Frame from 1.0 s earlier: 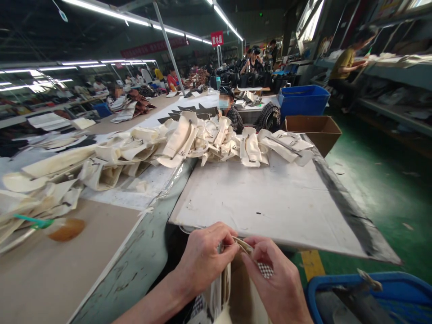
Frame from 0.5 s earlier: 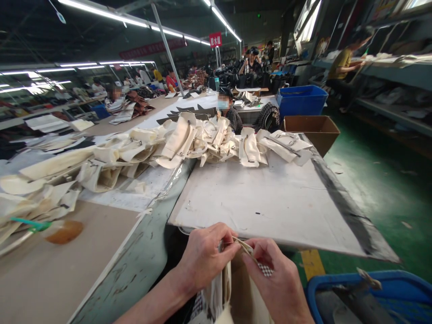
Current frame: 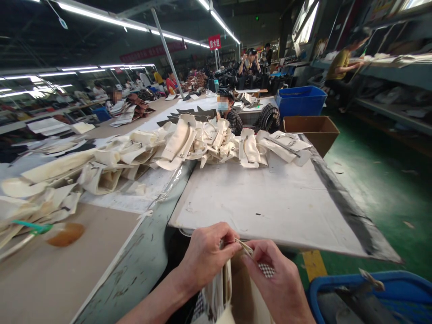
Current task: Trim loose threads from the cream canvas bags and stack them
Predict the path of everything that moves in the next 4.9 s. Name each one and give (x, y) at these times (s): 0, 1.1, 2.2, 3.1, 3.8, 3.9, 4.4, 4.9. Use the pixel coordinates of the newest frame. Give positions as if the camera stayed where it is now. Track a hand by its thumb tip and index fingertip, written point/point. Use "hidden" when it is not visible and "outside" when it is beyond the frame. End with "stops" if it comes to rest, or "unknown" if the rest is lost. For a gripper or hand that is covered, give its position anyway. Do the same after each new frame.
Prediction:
cream canvas bag: (236, 293) (234, 321) outside outside outside outside outside (228, 319)
left hand: (236, 244)/(231, 248) (215, 305)/(233, 272) (208, 318)/(208, 288) (211, 279)/(217, 274) (232, 271)/(229, 274) (233, 272)/(233, 271) (237, 268)/(237, 271) (236, 266)/(238, 270)
right hand: (248, 256)/(256, 267) (241, 256)/(234, 255) (244, 262)/(236, 257) (236, 268)/(226, 267) (238, 270)/(227, 270) (237, 271)/(230, 276) (237, 273)/(238, 275) (241, 269)/(242, 274)

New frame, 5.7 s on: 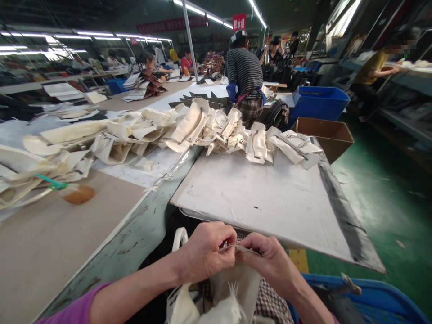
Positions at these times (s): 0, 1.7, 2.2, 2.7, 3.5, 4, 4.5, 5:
cream canvas bag: (219, 290) (219, 295) (208, 288) (219, 278) (211, 282) (222, 297) (224, 289) (214, 266)
left hand: (226, 249)/(230, 252) (204, 261)/(198, 220) (188, 245)/(191, 217) (189, 242)/(200, 222) (217, 238)/(220, 244) (228, 232)/(226, 235) (224, 226)/(224, 231) (219, 222)/(220, 223)

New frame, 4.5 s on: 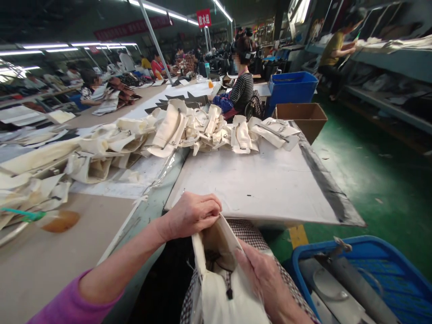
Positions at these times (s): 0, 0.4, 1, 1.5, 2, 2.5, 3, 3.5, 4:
cream canvas bag: (224, 274) (212, 257) (217, 251) (221, 245) (224, 249) (229, 258) (234, 268) (256, 288) (262, 290)
left hand: (216, 217)/(216, 222) (211, 215)/(212, 216) (207, 218)/(214, 211) (212, 214)/(214, 216) (213, 215)/(217, 217) (217, 218)/(220, 227) (215, 222)/(217, 233) (220, 226)/(220, 237) (229, 227)/(228, 238)
right hand: (238, 254)/(227, 240) (231, 249)/(222, 227) (232, 239)/(222, 224) (239, 235)/(229, 224) (225, 218)/(217, 216) (229, 222)/(224, 230) (232, 226)/(230, 233) (261, 245)/(254, 243) (282, 273)/(277, 257)

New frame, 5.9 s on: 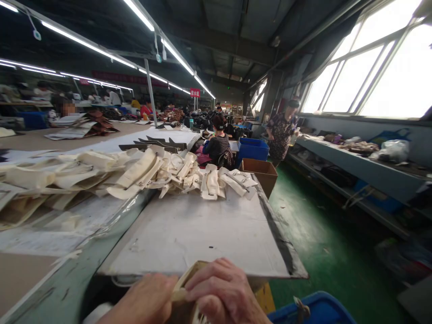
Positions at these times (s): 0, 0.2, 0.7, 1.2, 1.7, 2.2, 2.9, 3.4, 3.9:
cream canvas bag: (189, 297) outside outside outside outside outside outside outside outside
left hand: (176, 297)/(173, 306) (172, 299)/(173, 312) (172, 307)/(170, 317) (162, 309)/outside (177, 315)/(185, 294) (193, 279)/(192, 287) (195, 279)/(194, 284) (198, 277)/(195, 284) (194, 280)/(191, 283)
right hand: (206, 301)/(194, 311) outside (204, 298)/(197, 287) (198, 282)/(196, 295) (198, 288)/(198, 301) (205, 284)/(202, 291) (203, 287)/(205, 280) (206, 283)/(200, 281) (202, 288)/(195, 286)

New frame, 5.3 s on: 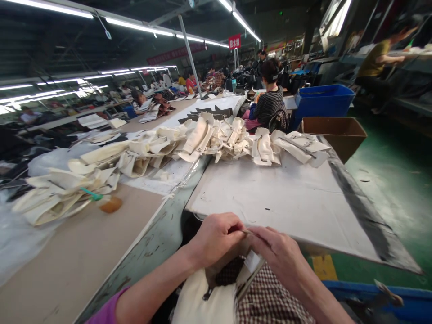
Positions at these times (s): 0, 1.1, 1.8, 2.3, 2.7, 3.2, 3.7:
cream canvas bag: (217, 288) (224, 287) (233, 300) (237, 296) (233, 293) (232, 293) (224, 277)
left hand: (242, 234)/(245, 237) (223, 256)/(223, 260) (224, 280)/(225, 271) (219, 273)/(225, 271) (212, 275)/(214, 264) (206, 268)/(207, 275) (225, 229)/(239, 214)
right hand: (251, 238)/(242, 235) (253, 239)/(243, 238) (261, 246)/(251, 244) (265, 248)/(255, 241) (265, 247)/(256, 239) (260, 243)/(252, 236) (236, 215)/(229, 217)

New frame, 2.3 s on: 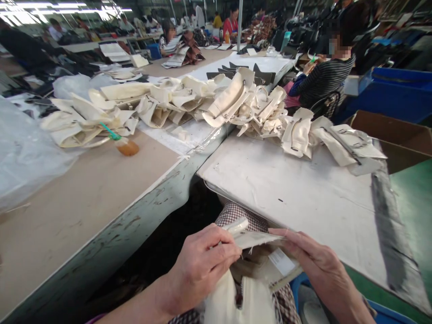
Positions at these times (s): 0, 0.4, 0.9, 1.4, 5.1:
cream canvas bag: (246, 281) (242, 275) (241, 276) (237, 260) hidden
left hand: (233, 255)/(242, 257) (225, 253)/(229, 245) (219, 244)/(219, 251) (248, 213)/(267, 202) unknown
right hand: (284, 244)/(272, 232) (283, 243)/(272, 229) (281, 238)/(270, 226) (265, 203)/(254, 201) unknown

